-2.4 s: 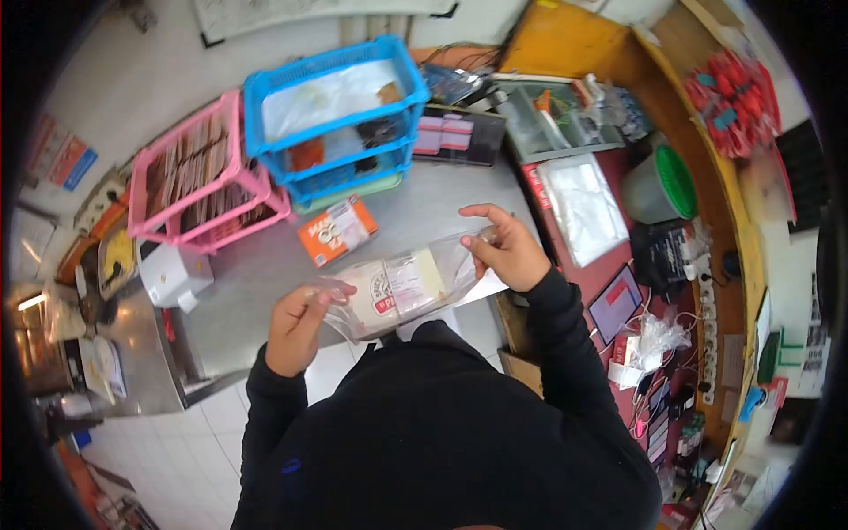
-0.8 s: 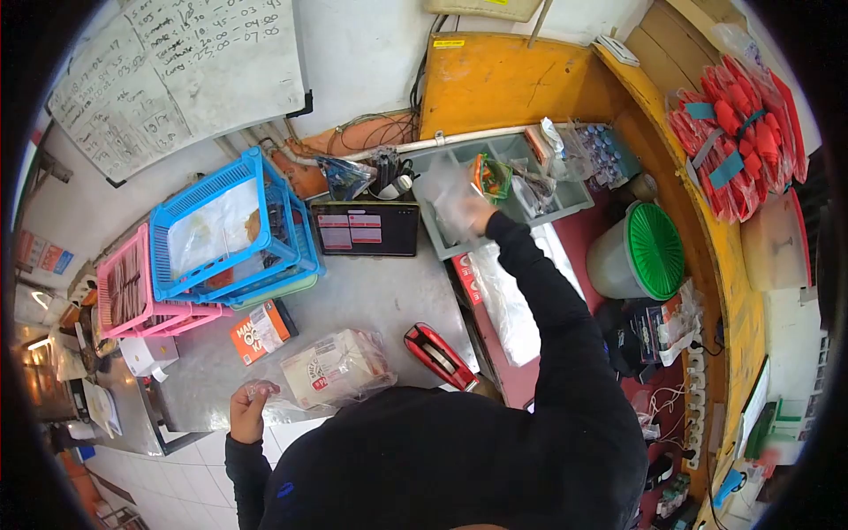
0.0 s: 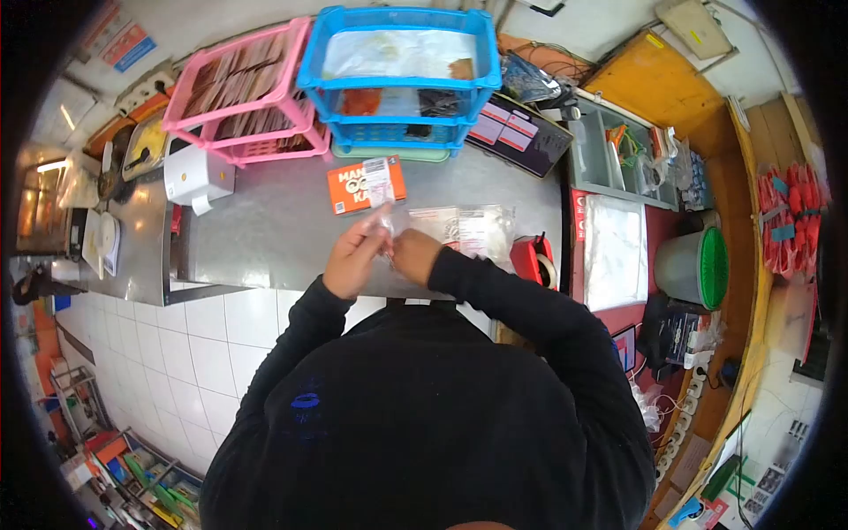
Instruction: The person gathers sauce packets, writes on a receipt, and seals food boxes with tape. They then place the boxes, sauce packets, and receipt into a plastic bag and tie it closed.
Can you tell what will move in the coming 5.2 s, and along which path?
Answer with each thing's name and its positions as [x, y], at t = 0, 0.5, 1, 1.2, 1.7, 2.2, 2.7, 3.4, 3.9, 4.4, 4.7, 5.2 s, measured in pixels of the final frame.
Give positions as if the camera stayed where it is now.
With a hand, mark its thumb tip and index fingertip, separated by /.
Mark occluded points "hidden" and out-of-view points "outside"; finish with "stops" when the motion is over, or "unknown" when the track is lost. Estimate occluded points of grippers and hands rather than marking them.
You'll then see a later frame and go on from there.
white and red food box: [457, 233] [457, 233] [457, 233] [457, 233] [457, 233] [457, 233] [457, 233] [502, 193] [528, 212] [448, 230] [448, 233] [462, 233]
clear plastic bag: [450, 235] [381, 280] [385, 283] [399, 290] [406, 286] [409, 275] [402, 266] [505, 246] [606, 225] [474, 223] [467, 235] [459, 243]
left hand: [383, 234]/[392, 211] [295, 251]/[300, 237] [368, 289]/[372, 246] [393, 288]/[403, 265] [399, 284]/[401, 277] [395, 306]/[434, 253] [409, 294]/[427, 287] [489, 63]/[483, 115] [590, 185]/[609, 189] [463, 203]/[458, 199] [484, 242]/[463, 231] [451, 252]/[459, 245]
right hand: [399, 264]/[400, 259] [491, 288]/[485, 278] [406, 283]/[406, 275] [400, 286]/[400, 277] [417, 291]/[415, 268] [416, 292]/[412, 283] [395, 277]/[398, 268] [540, 295]/[575, 296] [476, 289]/[467, 276] [583, 157]/[581, 159] [572, 168]/[577, 168] [562, 181]/[559, 180]

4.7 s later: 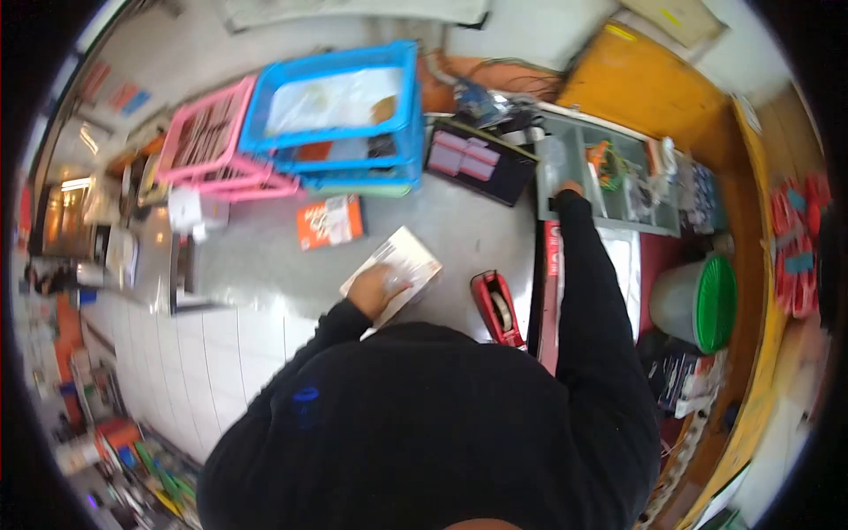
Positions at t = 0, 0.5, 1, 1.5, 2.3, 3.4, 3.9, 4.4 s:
white and red food box: [395, 272] [391, 278] [381, 287] [381, 287] [381, 287] [397, 275] [451, 251] [450, 249]
clear plastic bag: [395, 278] [398, 281] [404, 281] [396, 275] [393, 277] [396, 274] [443, 249] [447, 252]
clear plastic bag: hidden hidden hidden hidden hidden hidden [597, 281] [657, 297]
left hand: [409, 287]/[394, 273] [377, 295]/[383, 289] [374, 291]/[379, 291] [379, 280]/[385, 280] [378, 281]/[384, 283] [380, 277]/[384, 274] [431, 254]/[440, 224] [296, 257]/[299, 242]
right hand: [553, 193]/[561, 193] [500, 218]/[499, 217] [409, 295]/[408, 288] [380, 298]/[378, 298] [374, 296]/[376, 294] [549, 287]/[546, 283] [582, 277]/[587, 279] [693, 287]/[680, 293]

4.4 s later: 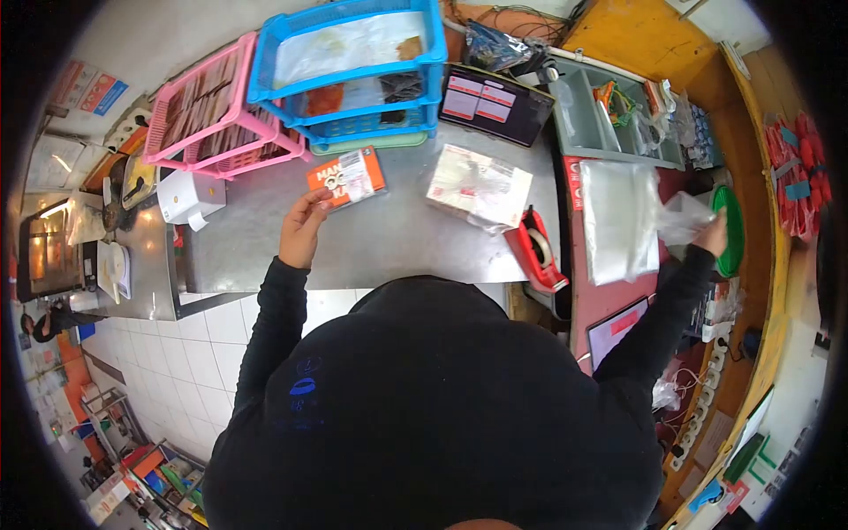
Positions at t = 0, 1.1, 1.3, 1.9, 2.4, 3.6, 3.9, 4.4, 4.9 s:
clear plastic bag: [682, 220] [268, 261] [269, 255] [299, 256] [288, 263] [237, 263] [245, 260] [263, 255] [270, 255]
left hand: [330, 207]/[330, 191] [141, 271]/[204, 232] [139, 272]/[186, 216] [203, 230]/[255, 242] [241, 233]/[246, 232] [258, 269]/[264, 272] [276, 276]/[277, 270] [276, 256]/[284, 255] [271, 255]/[284, 262]
right hand: [713, 208]/[702, 214] [360, 219]/[359, 215] [373, 215]/[371, 211] [374, 223]/[377, 225] [343, 235]/[363, 203] [257, 273]/[260, 267] [265, 268]/[271, 267] [279, 265]/[291, 273] [274, 269]/[299, 274]

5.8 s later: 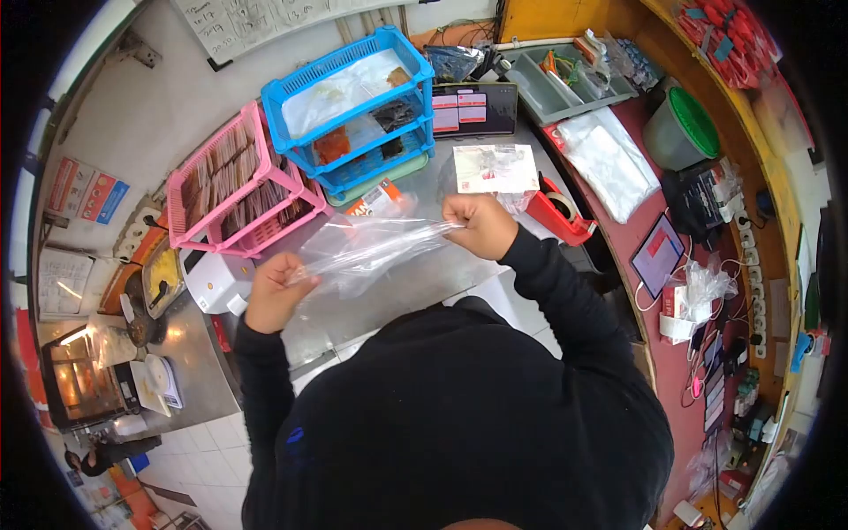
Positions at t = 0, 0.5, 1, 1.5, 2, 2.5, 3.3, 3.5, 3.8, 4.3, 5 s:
orange food box: [376, 205] [376, 205] [376, 205] [376, 205] [376, 205] [376, 205] [376, 205] [371, 216] [341, 233] [361, 293] [383, 263]
clear plastic bag: [375, 248] [360, 275] [391, 270] [377, 281] [386, 240] [370, 247] [388, 271] [365, 293] [336, 322] [355, 302] [371, 277]
left hand: [316, 288]/[302, 283] [299, 292]/[282, 309] [346, 272]/[328, 287] [325, 270]/[306, 293] [345, 254]/[339, 253] [295, 262]/[295, 261] [338, 276]/[350, 275] [317, 309]/[318, 309] [282, 326]/[291, 327] [296, 314]/[313, 309] [319, 287]/[320, 270]
right hand: [445, 245]/[458, 234] [434, 293]/[445, 292] [422, 264]/[436, 264] [438, 276]/[440, 273] [414, 213]/[421, 204] [448, 225]/[453, 220] [392, 273]/[377, 257] [369, 236]/[345, 216] [352, 254]/[311, 219] [369, 312]/[327, 288] [407, 284]/[395, 253]

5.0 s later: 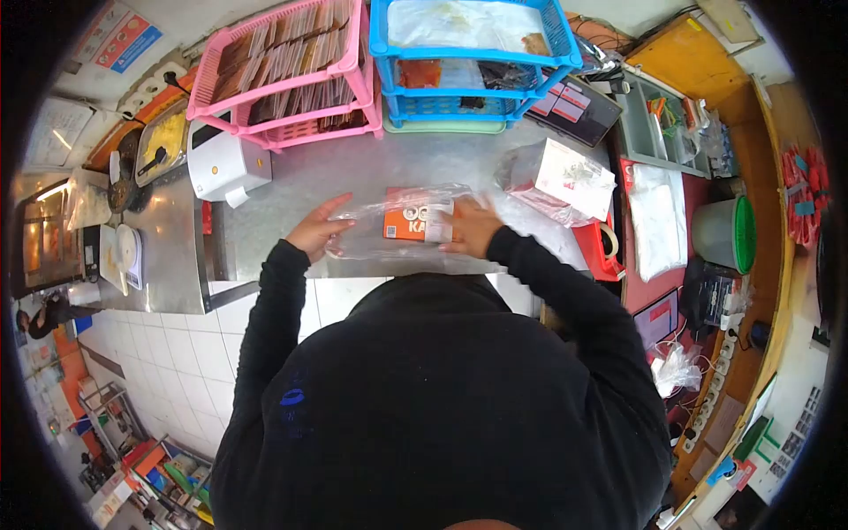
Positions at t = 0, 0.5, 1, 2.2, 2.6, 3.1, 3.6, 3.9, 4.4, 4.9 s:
orange food box: [421, 216] [427, 227] [427, 227] [427, 227] [427, 227] [427, 227] [427, 227] [424, 242] [418, 234] [422, 249]
clear plastic bag: [401, 225] [431, 243] [419, 236] [419, 236] [381, 252] [426, 268] [398, 257] [427, 210] [418, 225] [409, 206]
small clear plastic packet: hidden hidden hidden [384, 190] [322, 255] hidden hidden hidden hidden hidden
left hand: [352, 223]/[355, 201] [379, 261]/[384, 231] [381, 193]/[375, 159] [346, 215]/[331, 184] [314, 271]/[304, 238] [417, 253]/[420, 227] [354, 274]/[337, 230] [408, 229]/[410, 222] [412, 239]/[413, 207] [432, 242]/[436, 222]
right hand: [444, 254]/[443, 215] [512, 267]/[510, 257] [683, 115]/[685, 118] [408, 231]/[399, 225] [432, 272]/[447, 256] [434, 289]/[405, 204] [450, 247]/[451, 207] [435, 230]/[433, 214] [423, 233]/[422, 218] [429, 238]/[435, 218]

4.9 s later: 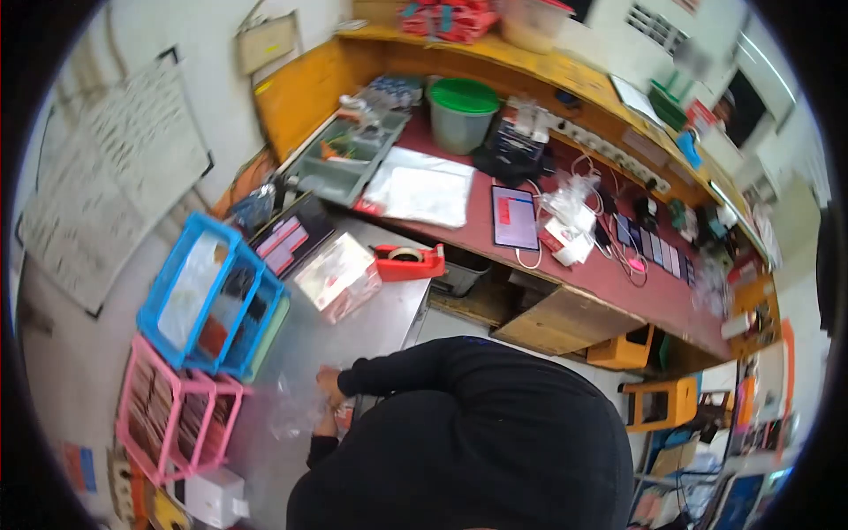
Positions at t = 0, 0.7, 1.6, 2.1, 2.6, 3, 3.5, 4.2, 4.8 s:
orange food box: [342, 412] [335, 384] [314, 355] [308, 394] [316, 401] [319, 402] [322, 404] [316, 399] [311, 403]
clear plastic bag: [302, 404] [317, 407] [286, 354] [289, 411] [313, 403] stops
left hand: [337, 403]/[327, 392] [334, 405]/[326, 400] [278, 334]/[268, 313] [287, 404]/[298, 400] [317, 408]/[315, 412] [321, 419]/[318, 416] [324, 420]/[320, 416] [318, 408]/[313, 398] [316, 408]/[309, 404]
right hand: [332, 404]/[321, 391] [338, 412]/[328, 406] [306, 316]/[308, 347] [335, 188]/[337, 187] [337, 186]/[337, 184] [341, 189]/[344, 190] [339, 190]/[343, 190] [291, 258]/[285, 259] [321, 392]/[319, 390]

